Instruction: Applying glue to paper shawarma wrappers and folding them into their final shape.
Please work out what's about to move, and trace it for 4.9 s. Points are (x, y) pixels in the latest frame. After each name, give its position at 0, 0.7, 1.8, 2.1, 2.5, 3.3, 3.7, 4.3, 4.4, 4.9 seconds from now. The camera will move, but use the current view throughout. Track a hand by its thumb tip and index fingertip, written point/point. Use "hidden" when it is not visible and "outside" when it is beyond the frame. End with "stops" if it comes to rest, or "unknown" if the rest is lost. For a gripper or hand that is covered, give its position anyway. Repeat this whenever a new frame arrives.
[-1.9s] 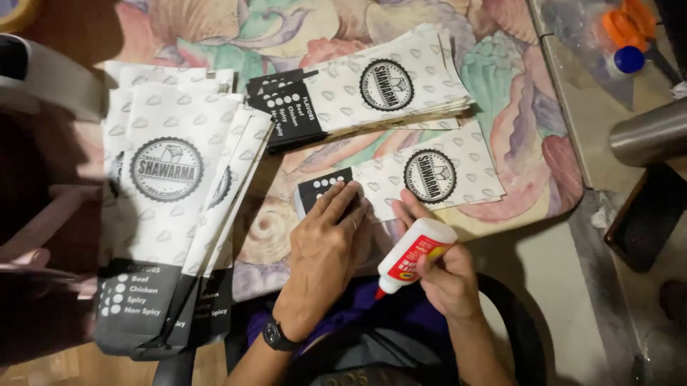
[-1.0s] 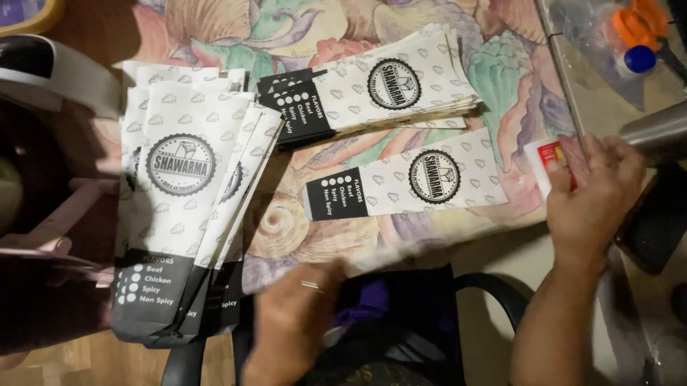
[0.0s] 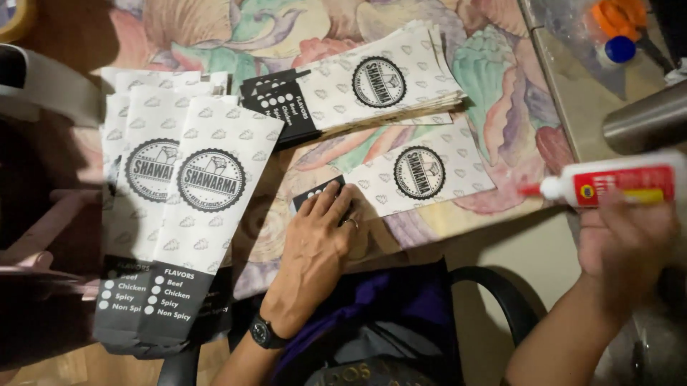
white glue bottle with red label: (612, 182) (517, 195) (388, 213) (469, 186) (534, 152) (538, 161) stops
black and white shawarma wrapper: (395, 180) (399, 179) (399, 176) (387, 183) (391, 179) (394, 177) (392, 179) (389, 202) (388, 208) (379, 237)
left hand: (354, 221)/(357, 209) (345, 191)/(341, 195) (333, 185)/(333, 177) (341, 212)/(354, 200) (355, 222)/(359, 221) (354, 228)/(365, 223) (341, 244)/(351, 223) (362, 240)/(370, 201) (361, 245)/(370, 210) (353, 274)/(365, 255)
right hand: (602, 190)/(638, 171) (511, 201)/(550, 183) (382, 229)/(411, 203) (472, 190)/(512, 171) (525, 155)/(545, 140) (436, 195)/(434, 195) (428, 185)/(432, 137) (439, 200)/(455, 149) (398, 234)/(401, 173) (476, 142)/(480, 130)

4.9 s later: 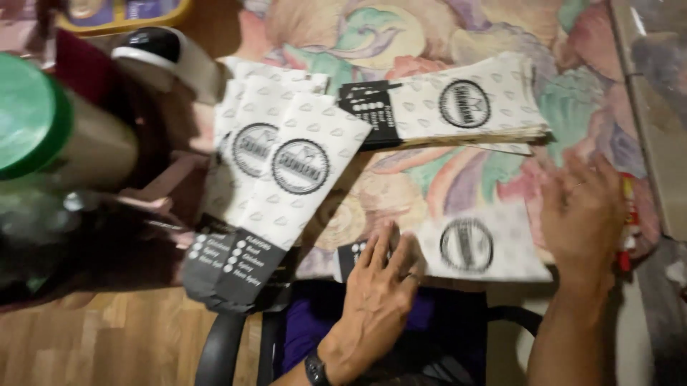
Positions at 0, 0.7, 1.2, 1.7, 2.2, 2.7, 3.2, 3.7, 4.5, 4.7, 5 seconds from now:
white glue bottle with red label: (627, 209) (627, 209) (627, 209) (612, 199) (598, 237) (612, 237) (578, 232) (438, 220) (615, 194) (614, 208) (614, 208)
black and white shawarma wrapper: (442, 249) (261, 178) (243, 167) stops
black and white shawarma wrapper: (442, 106) (442, 106) (449, 150) (453, 194) (461, 195) (463, 193) (462, 193) (462, 189) (454, 194) stops
left hand: (409, 280)/(423, 264) (316, 203)/(292, 192) (320, 184)/(316, 184) (401, 229)/(415, 209) (409, 199)/(405, 198) (406, 193)/(399, 191) (407, 192)/(398, 187) (402, 190)/(400, 183) (408, 227)/(406, 224) (414, 226)/(406, 227) (408, 226)/(418, 217)
right hand: (554, 176)/(560, 166) (491, 157)/(485, 146) (485, 178)/(471, 175) (590, 215)/(642, 181) (594, 242)/(621, 242) (604, 239)/(649, 242) (571, 232)/(635, 196) (424, 236)/(451, 221) (571, 202)/(597, 204) (510, 219)/(509, 220) (510, 218)/(511, 221)

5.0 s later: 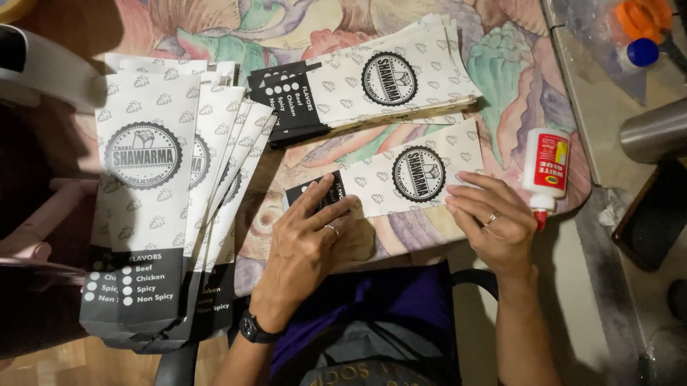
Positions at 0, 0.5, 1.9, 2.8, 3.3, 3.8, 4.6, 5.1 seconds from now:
white glue bottle with red label: (546, 169) (546, 169) (546, 169) (546, 169) (546, 169) (538, 174) (531, 201) (572, 194)
black and white shawarma wrapper: (389, 179) (390, 179) (386, 177) (382, 243) (168, 192) stops
black and white shawarma wrapper: (365, 86) (365, 86) (365, 86) (365, 86) (390, 176) (389, 182) (398, 188) (405, 181)
left hand: (346, 223)/(354, 211) (347, 234)/(358, 215) (357, 217)/(340, 177) (360, 288)/(375, 254) (135, 258)/(137, 230) (344, 222)/(347, 196) (335, 199)/(339, 201) (343, 190)/(334, 197)
right hand: (448, 197)/(449, 201) (389, 206)/(382, 190) (402, 191)/(429, 139) (411, 125)/(408, 94) (437, 192)/(429, 188) (526, 175)/(561, 190) (519, 206)/(542, 204) (558, 196)/(609, 186)

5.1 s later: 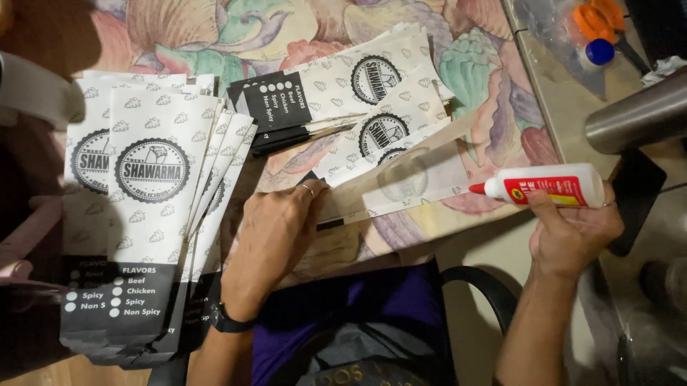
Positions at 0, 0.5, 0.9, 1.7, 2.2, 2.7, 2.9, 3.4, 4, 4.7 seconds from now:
white glue bottle with red label: (542, 187) (459, 200) (364, 220) (500, 161) (503, 168) stops
black and white shawarma wrapper: (384, 182) (373, 181) (375, 172) (375, 184) (376, 183) (377, 183) (375, 183) (376, 185) (374, 186) (182, 204)
black and white shawarma wrapper: (361, 153) (361, 153) (361, 153) (361, 153) (361, 153) (361, 153) (361, 153) (361, 153) (361, 153) (366, 188)
left hand: (324, 194)/(316, 201) (319, 184)/(303, 201) (312, 185)/(312, 182) (332, 232)/(339, 214) (331, 231)/(335, 225) (334, 242)/(348, 219) (347, 240)/(340, 222) (317, 229)/(322, 182) (387, 257)/(371, 206) (154, 236)/(142, 233)
right hand: (530, 189)/(576, 177) (454, 204)/(483, 187) (338, 236)/(368, 212) (506, 162)/(507, 164) (428, 195)/(427, 195) (349, 213)/(341, 177) (385, 194)/(395, 142) (423, 185)/(425, 139) (473, 187)/(449, 143) (403, 225)/(393, 198)

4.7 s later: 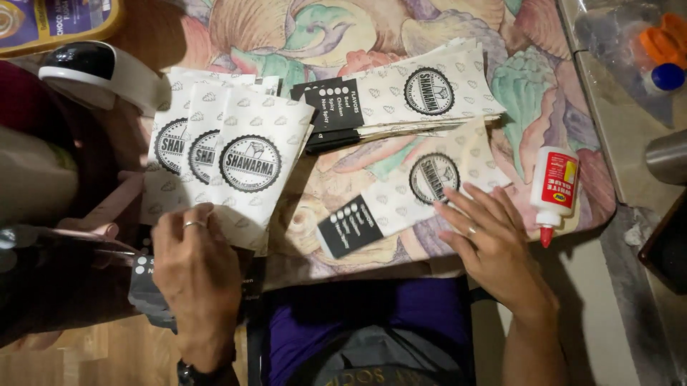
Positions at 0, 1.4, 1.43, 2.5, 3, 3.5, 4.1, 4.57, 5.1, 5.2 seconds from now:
white glue bottle with red label: (554, 188) (568, 195) (574, 194) (418, 231) (537, 186) (560, 190) stops
black and white shawarma wrapper: (410, 191) (426, 194) (426, 195) (420, 185) (414, 192) (411, 199) stops
left hand: (214, 215)/(203, 212) (383, 203)/(375, 206) (383, 202)/(374, 206) (374, 199)/(368, 195) (389, 231)/(383, 221) (370, 236)/(375, 232) (367, 235)/(371, 231) (378, 242)/(380, 247) (377, 218)/(379, 187) (362, 218)/(364, 185)
right hand: (443, 232)/(436, 204) (556, 199)/(597, 196) (561, 198)/(601, 197) (394, 250)/(424, 220) (548, 186)/(565, 172) (496, 218)/(496, 217) (474, 216)/(471, 221) (452, 215)/(450, 216) (433, 231)/(449, 162) (436, 232)/(457, 157)

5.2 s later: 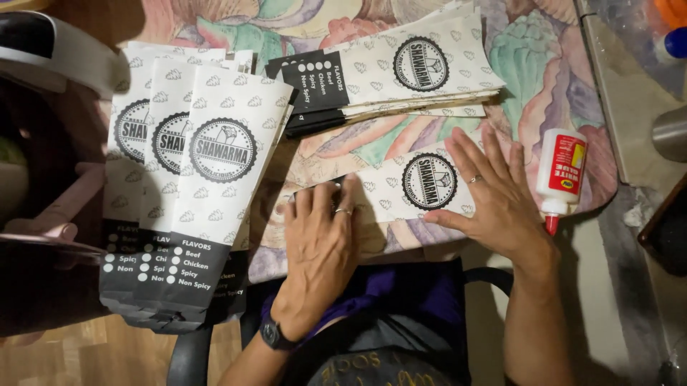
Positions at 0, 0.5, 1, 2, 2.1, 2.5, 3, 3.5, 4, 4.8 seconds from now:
white glue bottle with red label: (561, 173) (561, 173) (561, 173) (561, 173) (561, 173) (558, 166) (631, 193) (549, 204) (585, 200) (395, 209)
black and white shawarma wrapper: (400, 187) (403, 186) (400, 188) (244, 189) (213, 191) (204, 189) stops
black and white shawarma wrapper: (392, 69) (392, 69) (392, 69) (392, 71) (405, 95) (418, 177) (420, 178) (423, 178) (425, 175) (427, 172)
left hand: (348, 208)/(350, 173) (357, 219)/(369, 176) (322, 222)/(305, 185) (216, 221)/(205, 226) (187, 213)/(178, 221) (346, 220)/(369, 190) (380, 213)/(383, 199) (374, 183)/(361, 191) (372, 177)/(359, 186) (357, 177)/(362, 167)
right hand: (428, 220)/(451, 139) (431, 221)/(454, 138) (367, 294)/(381, 188) (418, 120)/(409, 86) (439, 108)/(424, 107) (545, 167)/(557, 150) (624, 196)/(660, 178) (542, 206)/(577, 200) (579, 197)/(615, 195) (389, 229)/(410, 211)

